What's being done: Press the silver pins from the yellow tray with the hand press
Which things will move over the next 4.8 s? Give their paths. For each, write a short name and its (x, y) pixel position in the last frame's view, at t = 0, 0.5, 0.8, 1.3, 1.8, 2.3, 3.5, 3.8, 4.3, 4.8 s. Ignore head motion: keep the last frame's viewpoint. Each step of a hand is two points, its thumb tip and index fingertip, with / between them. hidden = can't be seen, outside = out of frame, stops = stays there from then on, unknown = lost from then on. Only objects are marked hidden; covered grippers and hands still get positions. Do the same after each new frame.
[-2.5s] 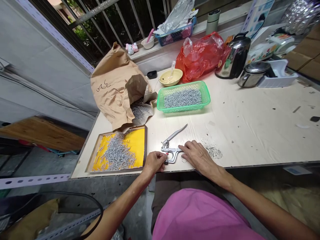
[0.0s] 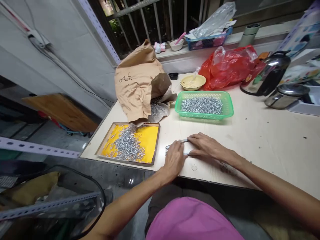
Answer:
silver hand press pliers: (185, 147) (178, 154) (178, 157) (178, 158) (179, 158) (177, 154) (184, 149) stops
silver pin: hidden hidden hidden hidden hidden (158, 146) (153, 149) (168, 156) (176, 158) (179, 160)
left hand: (186, 156)/(186, 147) (205, 177)/(202, 162) (145, 146)/(148, 142) (137, 141)/(136, 144) (135, 142)/(135, 142) (157, 149)/(159, 150) (155, 150)/(154, 147) (170, 156)/(166, 155) (178, 158)/(175, 161) (182, 159)/(178, 163)
right hand: (190, 152)/(188, 143) (190, 137)/(189, 138) (190, 163)/(185, 156) (187, 168)/(185, 157) (187, 167)/(185, 157) (190, 162)/(185, 157) (170, 160)/(164, 160) (193, 111)/(190, 110) (203, 156)/(199, 159) (202, 156)/(200, 160)

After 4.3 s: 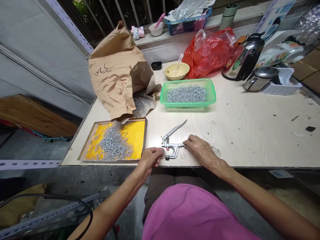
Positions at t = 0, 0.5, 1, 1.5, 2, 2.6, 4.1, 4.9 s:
silver hand press pliers: (174, 143) (174, 142) (174, 143) (174, 145) (174, 146) (181, 144) (168, 146) (158, 158)
silver pin: (164, 151) (167, 152) (168, 154) (168, 155) (167, 157) hidden hidden hidden
left hand: (166, 150)/(163, 154) (171, 151)/(166, 155) (171, 153)/(168, 157) (171, 155)/(167, 159) (170, 155)/(165, 161) (181, 150)/(181, 137) (194, 163)/(191, 150) (118, 144)/(121, 143)
right hand: (189, 145)/(187, 148) (189, 145)/(188, 148) (189, 145)/(189, 149) (186, 149)/(178, 127) (186, 148)/(185, 136) (186, 148)/(186, 139) (175, 134)/(175, 135) (152, 140)/(152, 143)

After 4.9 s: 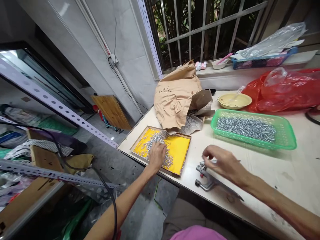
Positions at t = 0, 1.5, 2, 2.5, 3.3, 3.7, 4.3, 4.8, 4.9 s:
silver hand press pliers: (210, 179) (213, 170) (212, 168) (214, 173) (213, 174) (222, 176) (224, 178) (207, 174) (206, 173)
left hand: (165, 147)/(167, 147) (205, 173)/(202, 178) (206, 174)/(199, 178) (209, 182)/(199, 184) (204, 178)/(199, 183) (221, 183)/(226, 169) (222, 181)/(220, 175) (238, 211)/(239, 197) (241, 217)/(239, 199)
right hand: (206, 158)/(205, 161) (229, 182)/(224, 181) (232, 181)/(226, 179) (226, 182)/(223, 163) (225, 184)/(226, 171) (227, 186)/(226, 170) (231, 181)/(233, 183) (233, 166)/(230, 166) (230, 161)/(229, 161)

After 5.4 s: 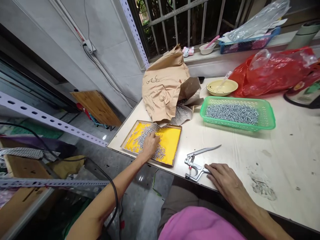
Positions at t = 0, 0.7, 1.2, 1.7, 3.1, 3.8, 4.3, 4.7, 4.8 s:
silver hand press pliers: (198, 165) (200, 158) (206, 155) (206, 155) (214, 164) (211, 161) (213, 162) stops
silver pin: hidden (187, 155) (199, 161) (200, 163) (204, 171) (203, 171) (206, 171) stops
left hand: (159, 139)/(159, 140) (187, 155)/(186, 155) (201, 159)/(198, 163) (201, 163)/(197, 167) (204, 171)/(202, 175) (204, 171)/(201, 176) (207, 171)/(204, 177) stops
right hand: (209, 176)/(205, 166) (216, 162)/(209, 160) (219, 160)/(214, 158) (221, 161)/(214, 157) (224, 143)/(221, 146) (218, 139)/(216, 142) (224, 142)/(216, 140) (226, 144)/(219, 143) (224, 144)/(218, 144)

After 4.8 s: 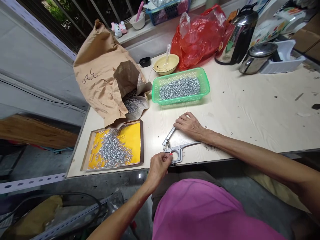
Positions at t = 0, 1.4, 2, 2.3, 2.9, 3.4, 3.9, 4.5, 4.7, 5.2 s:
silver hand press pliers: (175, 146) (178, 147) (182, 146) (179, 141) (174, 131) (161, 143) (159, 145) (168, 144) (177, 145) (183, 145)
left hand: (172, 156)/(171, 162) (174, 156)/(169, 164) (178, 155)/(180, 139) (181, 145)/(180, 132) (179, 130)/(174, 132) (184, 149)/(185, 146) (147, 146)/(149, 141) (160, 150)/(162, 150) (159, 153)/(160, 154) (160, 164)/(161, 166)
right hand: (178, 125)/(175, 126) (181, 148)/(182, 137) (188, 151)/(184, 135) (182, 145)/(182, 134) (176, 131)/(181, 130) (177, 122)/(178, 122) (171, 146)/(174, 146) (186, 143)/(182, 141) (194, 147)/(190, 144) (197, 148)/(193, 145)

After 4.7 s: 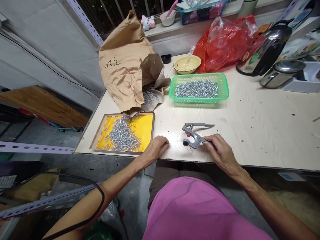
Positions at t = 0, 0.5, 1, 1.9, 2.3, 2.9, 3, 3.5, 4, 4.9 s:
silver hand press pliers: (196, 136) (200, 137) (196, 138) (171, 142) (166, 142) (165, 142) (163, 137) (163, 137) (163, 137) (177, 134)
silver pin: hidden hidden hidden hidden hidden (132, 130) (139, 131) (137, 142) (132, 138) (166, 144)
left hand: (168, 145)/(168, 146) (167, 155)/(167, 158) (160, 132)/(163, 133) (125, 127)/(129, 127) (130, 134)/(131, 136) (133, 130)/(133, 133) (140, 130)/(139, 134) (141, 142)/(139, 142) (135, 139)/(134, 137) (169, 142)/(165, 147)
right hand: (206, 144)/(202, 141) (208, 146)/(204, 143) (203, 148)/(197, 145) (182, 146)/(180, 144) (179, 146)/(178, 144) (178, 144)/(176, 140) (170, 140)/(167, 135) (136, 140)/(138, 141) (142, 130)/(140, 127) (186, 139)/(186, 141)

